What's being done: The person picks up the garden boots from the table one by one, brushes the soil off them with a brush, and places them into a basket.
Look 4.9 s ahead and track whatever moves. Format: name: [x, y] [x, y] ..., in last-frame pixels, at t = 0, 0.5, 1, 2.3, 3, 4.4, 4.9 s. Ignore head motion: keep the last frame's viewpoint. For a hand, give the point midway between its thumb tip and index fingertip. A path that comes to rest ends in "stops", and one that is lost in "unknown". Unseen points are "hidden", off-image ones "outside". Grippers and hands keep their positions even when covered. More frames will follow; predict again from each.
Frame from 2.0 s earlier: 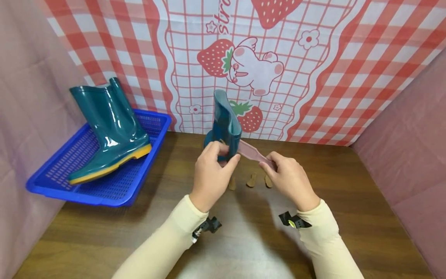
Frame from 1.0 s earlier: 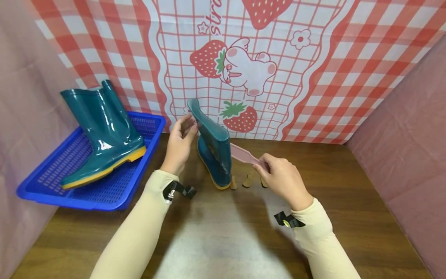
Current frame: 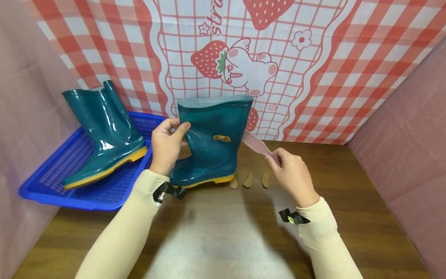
pink shoe brush: [265, 151] [266, 145] [257, 147] [241, 146] [238, 146] [241, 151] [242, 153]
left hand: [193, 123] [195, 127] [194, 133] stops
right hand: [272, 159] [274, 156] [267, 156] [250, 151] [248, 152] [249, 156] [249, 157]

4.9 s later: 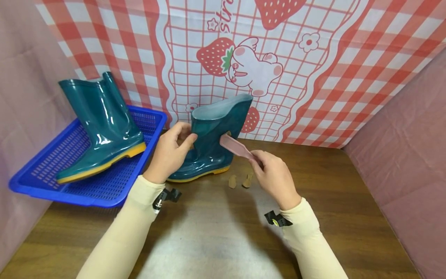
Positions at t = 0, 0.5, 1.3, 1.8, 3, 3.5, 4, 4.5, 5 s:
pink shoe brush: [245, 153] [246, 152] [248, 151] [246, 151] [256, 163] [248, 155] [252, 160] [239, 152] [249, 157]
small brown clump of soil: [229, 134] hidden hidden hidden [238, 149] [228, 176] [229, 190] stops
right hand: [252, 157] [253, 157] [256, 156] [253, 155] [260, 165] [256, 161] [259, 164] [248, 158] [256, 162]

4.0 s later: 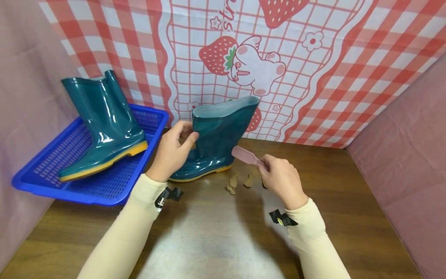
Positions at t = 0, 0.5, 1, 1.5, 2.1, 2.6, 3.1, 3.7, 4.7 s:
teal rubber boot with yellow sole: [213, 141] [211, 141] [213, 140] [215, 139] [214, 138] [214, 138] [215, 139] [220, 130] [106, 105]
pink shoe brush: [254, 160] [241, 152] [251, 156] [271, 159] [296, 172] [298, 177] [297, 179] [295, 182] [300, 185]
left hand: [202, 130] [203, 133] [204, 132] [204, 135] [205, 137] [206, 136] [207, 138] [204, 136] [99, 117]
right hand: [261, 163] [250, 158] [258, 162] [279, 166] [303, 178] [307, 185] [305, 191] [302, 197] [305, 194]

